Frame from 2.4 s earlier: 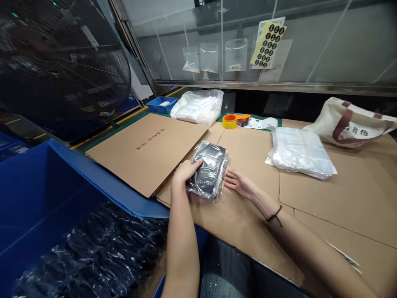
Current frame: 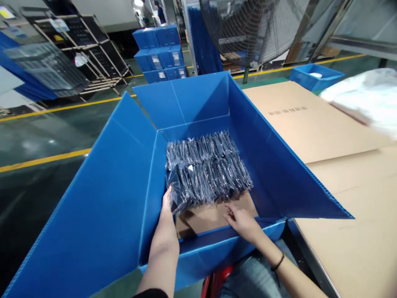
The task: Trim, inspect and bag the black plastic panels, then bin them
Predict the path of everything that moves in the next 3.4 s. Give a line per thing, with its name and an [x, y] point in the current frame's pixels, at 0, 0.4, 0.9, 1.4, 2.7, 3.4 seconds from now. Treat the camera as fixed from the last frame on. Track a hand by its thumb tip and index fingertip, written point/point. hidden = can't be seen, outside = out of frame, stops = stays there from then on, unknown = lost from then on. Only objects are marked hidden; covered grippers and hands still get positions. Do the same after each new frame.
left hand: [170, 184]/[177, 181] [178, 186]/[181, 187] [175, 183]/[171, 183] [180, 188]/[174, 185] [188, 186]/[182, 184] [187, 194]/[174, 183]

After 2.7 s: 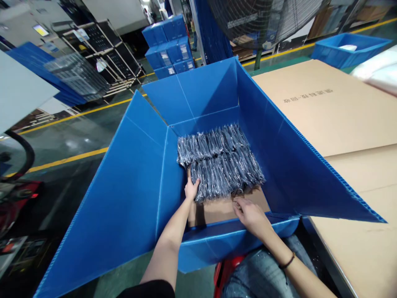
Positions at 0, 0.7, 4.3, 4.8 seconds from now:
right hand: [235, 206]/[233, 202] [236, 205]/[233, 201] [238, 205]/[235, 203] [255, 224]/[254, 220]

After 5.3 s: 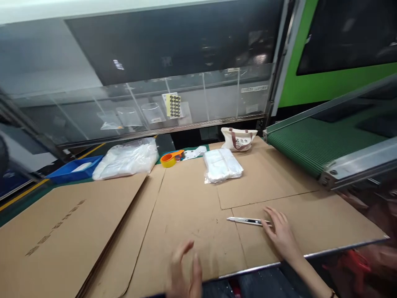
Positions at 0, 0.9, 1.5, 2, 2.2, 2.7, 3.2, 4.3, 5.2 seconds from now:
black plastic panel: hidden outside outside [255, 145] [224, 169] [226, 190] [231, 191] stops
left hand: [192, 254]/[188, 240] [209, 190]/[208, 190] [208, 190]/[208, 193] [222, 190]/[221, 183] [225, 189]/[225, 187] [207, 188]/[212, 189] [213, 191]/[217, 189] [206, 184]/[209, 188] [202, 184]/[209, 185]
right hand: [259, 219]/[258, 211] [344, 111]/[343, 110] outside/[393, 96] [258, 166]/[257, 167] [229, 193]/[227, 194] [246, 176]/[241, 180] [247, 179]/[244, 181] [248, 178]/[244, 181] [253, 175]/[245, 179]

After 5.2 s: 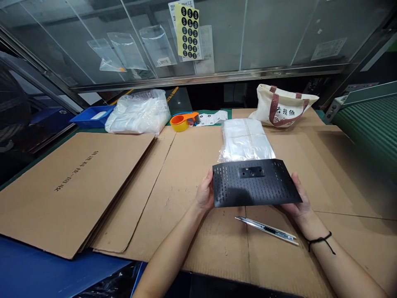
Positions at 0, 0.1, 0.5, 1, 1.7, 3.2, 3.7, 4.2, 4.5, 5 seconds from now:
black plastic panel: [254, 183] [255, 183] [252, 185] [248, 183] [252, 176] [252, 172] [257, 169] [321, 153] [320, 154] [294, 161]
left hand: [213, 167]/[222, 169] [212, 166]/[224, 169] [211, 166]/[221, 168] [212, 166]/[218, 171] [220, 178]/[216, 158] unknown
right hand: [292, 171]/[275, 173] [293, 172]/[275, 173] [296, 180]/[266, 181] [283, 179]/[266, 179] [272, 182]/[288, 167] [275, 177]/[286, 161] [279, 179]/[275, 176] [336, 176]/[331, 176] [338, 176]/[331, 173] [315, 181]/[305, 176]

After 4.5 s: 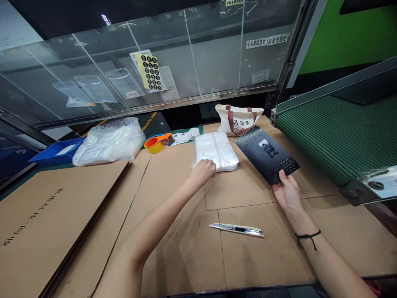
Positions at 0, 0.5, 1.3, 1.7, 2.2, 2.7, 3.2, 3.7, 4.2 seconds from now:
black plastic panel: [267, 155] [248, 164] [240, 170] [238, 170] [235, 217] [245, 211] [233, 219] [225, 208] [231, 198]
clear plastic bag: hidden [210, 156] [209, 158] [208, 158] [208, 173] [221, 179] [209, 191] [226, 207] [234, 204]
left hand: [209, 168]/[212, 171] [216, 160]/[212, 162] [216, 157]/[213, 160] [206, 142]/[203, 145] [204, 176]/[193, 185] [212, 188]/[215, 189] [220, 197]/[227, 196] [251, 247]/[253, 245] [221, 280]/[222, 236]
right hand: [280, 170]/[279, 169] [264, 178]/[261, 175] [252, 187]/[251, 187] [252, 186]/[251, 186] [266, 209]/[260, 210] [255, 245]/[252, 236] [245, 247]/[242, 242] [239, 249]/[241, 253] [237, 242]/[230, 222]

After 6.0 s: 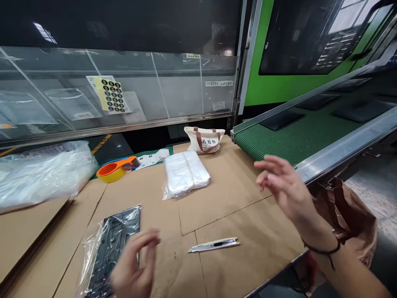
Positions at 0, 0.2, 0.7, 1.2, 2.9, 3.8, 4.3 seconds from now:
black plastic panel: [281, 120] [281, 120] [279, 117] [263, 101] [176, 261] [171, 261] [170, 262]
silver utility knife: [215, 245] [215, 245] [215, 245] [215, 245] [187, 206] stops
left hand: [164, 235]/[168, 231] [181, 214]/[186, 213] [177, 216]/[182, 215] [179, 217]/[182, 214] [176, 212]/[179, 220] [176, 212]/[182, 221] [176, 212]/[182, 221]
right hand: [265, 173]/[262, 158] [274, 122]/[279, 113] [280, 118]/[279, 119] [269, 111]/[269, 114] [194, 210]/[189, 203] stops

